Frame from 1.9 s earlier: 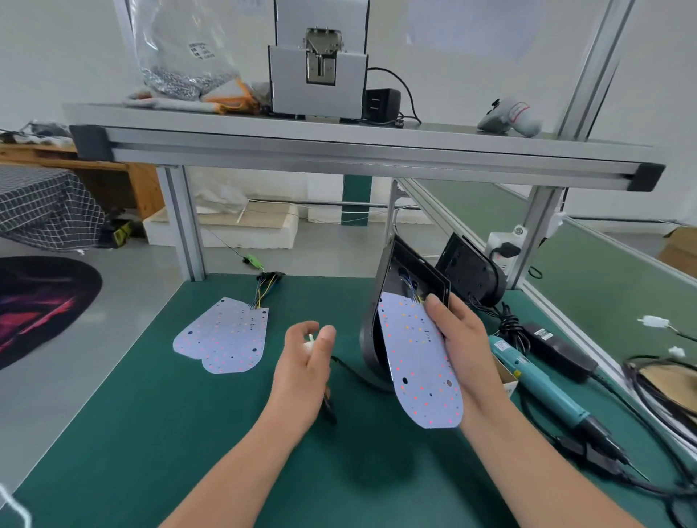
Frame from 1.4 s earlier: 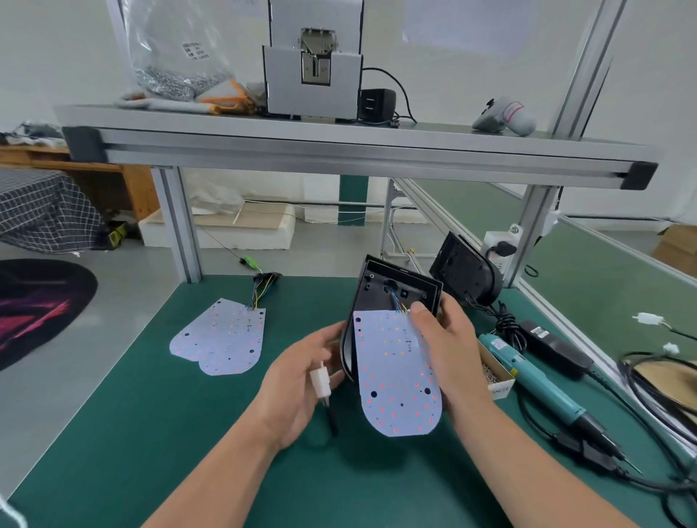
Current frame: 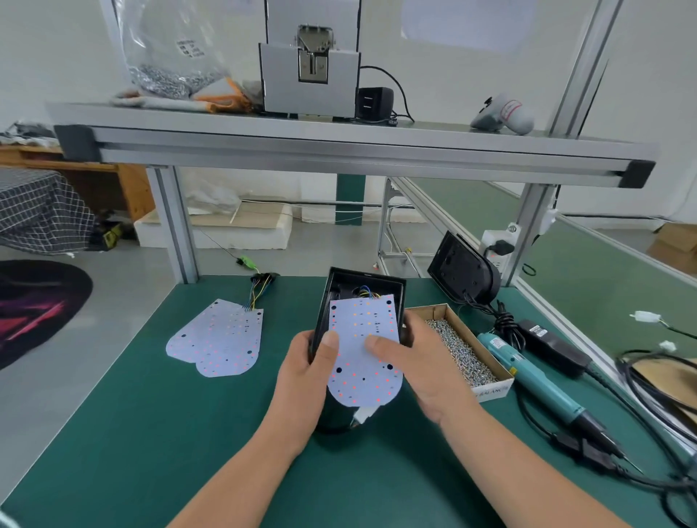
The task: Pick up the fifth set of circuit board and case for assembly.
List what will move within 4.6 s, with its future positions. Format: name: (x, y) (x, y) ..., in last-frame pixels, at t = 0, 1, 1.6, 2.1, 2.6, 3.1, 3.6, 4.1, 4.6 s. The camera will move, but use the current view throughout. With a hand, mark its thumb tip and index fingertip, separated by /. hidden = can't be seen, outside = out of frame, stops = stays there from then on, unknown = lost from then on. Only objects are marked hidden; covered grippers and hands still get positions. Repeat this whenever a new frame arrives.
white LED circuit board: (364, 349) (355, 309) (348, 309) (350, 312) (355, 327) (369, 355) (365, 381) (387, 391) (392, 393)
black case with cable: (358, 330) (352, 314) (347, 315) (351, 317) (356, 326) (372, 354) (367, 379) (384, 387) (387, 389)
left hand: (337, 332)/(333, 340) (333, 334)/(331, 324) (320, 334)/(330, 325) (323, 333)/(332, 328) (337, 372)/(335, 343) (365, 372)/(356, 356) (350, 340)/(347, 357) (315, 343)/(321, 344) (279, 351)/(283, 362)
right hand: (369, 342)/(374, 318) (381, 332)/(390, 348) (380, 323)/(392, 305) (379, 327)/(392, 296) (379, 331)/(377, 325) (390, 317)/(384, 316) (379, 329)/(378, 322) (388, 335)/(387, 323) (391, 351)/(398, 342)

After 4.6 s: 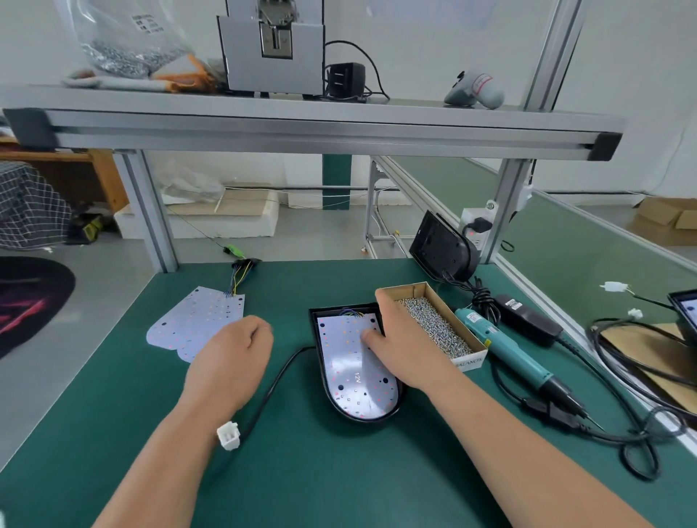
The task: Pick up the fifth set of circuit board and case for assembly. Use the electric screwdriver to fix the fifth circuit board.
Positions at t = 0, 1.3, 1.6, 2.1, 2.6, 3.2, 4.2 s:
teal electric screwdriver: (517, 359) (517, 359) (517, 359) (519, 361) (522, 340) (533, 320) (532, 318)
left hand: (258, 333)/(263, 345) (270, 340)/(280, 328) (267, 332)/(279, 327) (274, 321)/(283, 323) (385, 328)/(390, 328) (434, 342)/(445, 354) (443, 335)/(451, 340)
right hand: (370, 329)/(377, 320) (386, 354)/(372, 338) (373, 355)/(393, 353) (502, 342)/(512, 340) (509, 340)/(512, 348) (519, 304)/(504, 314) (520, 298)/(502, 302)

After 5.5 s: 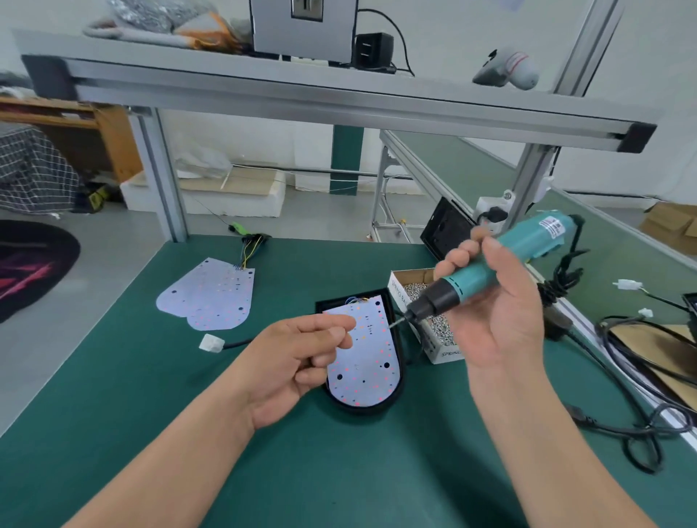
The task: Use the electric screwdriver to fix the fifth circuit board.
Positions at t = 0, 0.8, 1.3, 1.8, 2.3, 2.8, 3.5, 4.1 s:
teal electric screwdriver: (490, 267) (452, 280) (453, 283) (453, 283) (449, 281) (448, 293) (463, 289) (438, 291)
left hand: (344, 342)/(354, 335) (350, 360)/(359, 349) (353, 362)/(361, 354) (354, 366)/(361, 356) (349, 361)/(356, 354) (353, 352)/(362, 341) (371, 353)/(365, 338) (355, 351)/(368, 342)
right hand: (473, 242)/(473, 237) (433, 257)/(437, 252) (433, 261)/(437, 256) (433, 264)/(438, 258) (424, 260)/(430, 259) (430, 268)/(436, 270) (444, 266)/(448, 262) (407, 283)/(411, 271)

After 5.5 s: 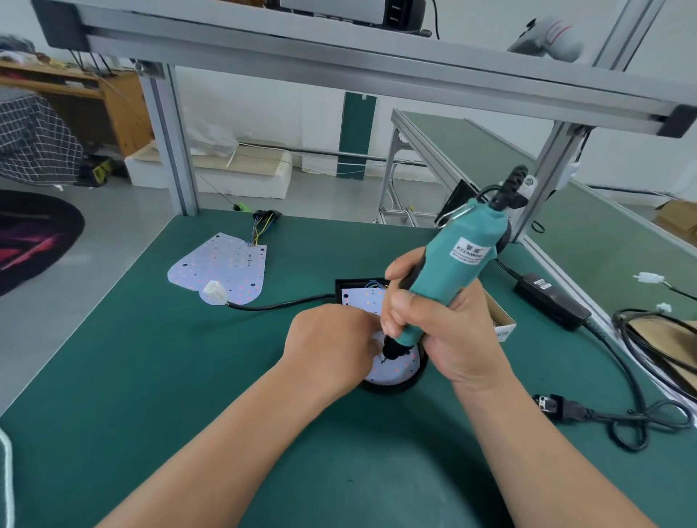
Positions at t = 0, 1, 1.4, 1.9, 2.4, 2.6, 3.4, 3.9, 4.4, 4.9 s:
white LED circuit board: (381, 335) (365, 354) stops
black case with cable: (381, 335) (365, 353) stops
teal electric screwdriver: (449, 272) (485, 280) (476, 279) (488, 276) (494, 273) (496, 273) (511, 266) (510, 263) (496, 270) (505, 269)
left hand: (363, 329)/(359, 349) (321, 325)/(315, 309) (334, 320)/(359, 306) (352, 337)/(377, 320) (368, 304)/(369, 328) (366, 314)/(382, 326) (384, 338)/(391, 330) (384, 340)/(389, 331) (374, 330)/(378, 321) (333, 289)/(337, 297)
right hand: (391, 296)/(390, 275) (467, 254)/(467, 253) (458, 257)/(456, 252) (476, 254)/(475, 247) (485, 252)/(481, 243) (485, 250)/(483, 241) (494, 242)/(497, 235) (489, 241)/(494, 234) (473, 243)/(478, 243) (488, 241)/(493, 245)

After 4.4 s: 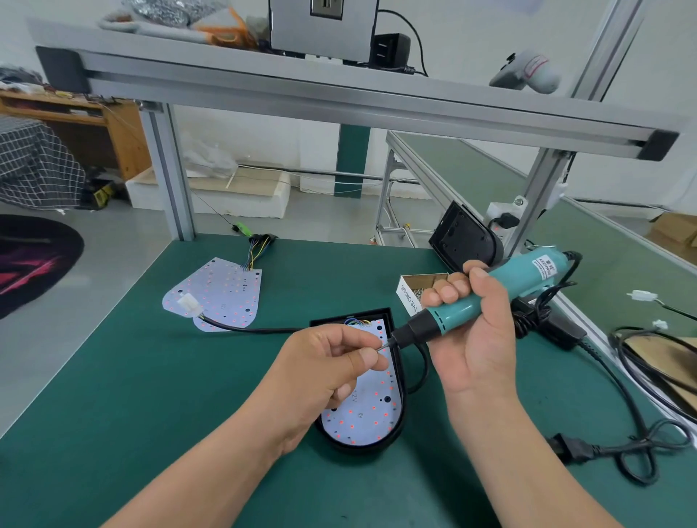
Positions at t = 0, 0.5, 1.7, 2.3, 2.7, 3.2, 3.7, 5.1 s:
teal electric screwdriver: (485, 295) (494, 295) (475, 284) (437, 268) (465, 276) (468, 289) (482, 286) (483, 285)
left hand: (367, 356)/(371, 347) (326, 316)/(330, 323) (343, 340)/(307, 336) (344, 338)/(309, 334) (345, 338)/(306, 339) (292, 305)/(300, 297) (346, 334)/(354, 329) (351, 341)/(362, 334)
right hand: (461, 269)/(466, 269) (476, 267)/(481, 270) (440, 269)/(448, 266) (395, 272)/(403, 265) (412, 284)/(422, 262) (442, 272)/(446, 262) (460, 264)/(466, 255) (458, 265)/(464, 255)

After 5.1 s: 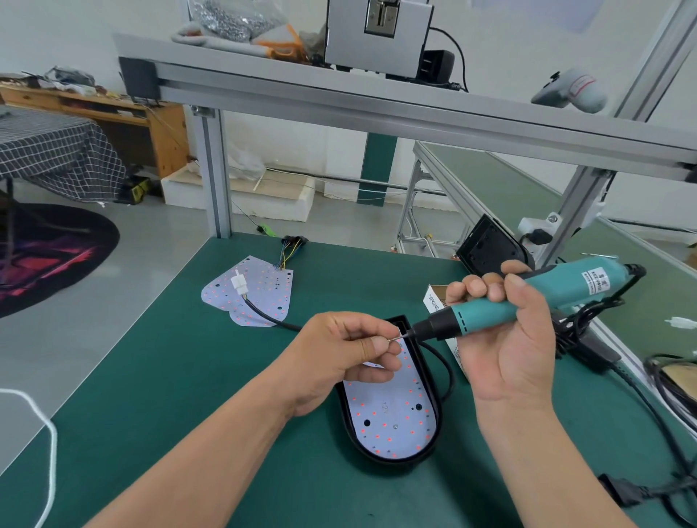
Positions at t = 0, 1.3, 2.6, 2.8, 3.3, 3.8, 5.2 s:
black case with cable: (388, 391) (388, 391) (395, 394) (399, 394) (401, 395) (401, 395) (395, 391)
teal electric screwdriver: (522, 298) (503, 301) (484, 300) (479, 298) (470, 295) (451, 285) (541, 302)
left hand: (384, 344)/(395, 338) (377, 354)/(400, 338) (360, 375)/(353, 341) (365, 375)/(357, 341) (365, 371)/(360, 339) (364, 372)/(359, 341) (360, 359)/(364, 313)
right hand: (496, 277)/(504, 267) (471, 282)/(479, 276) (455, 279)/(461, 275) (446, 279)/(453, 274) (431, 283)/(439, 275) (397, 294)/(407, 286) (523, 275)/(519, 273)

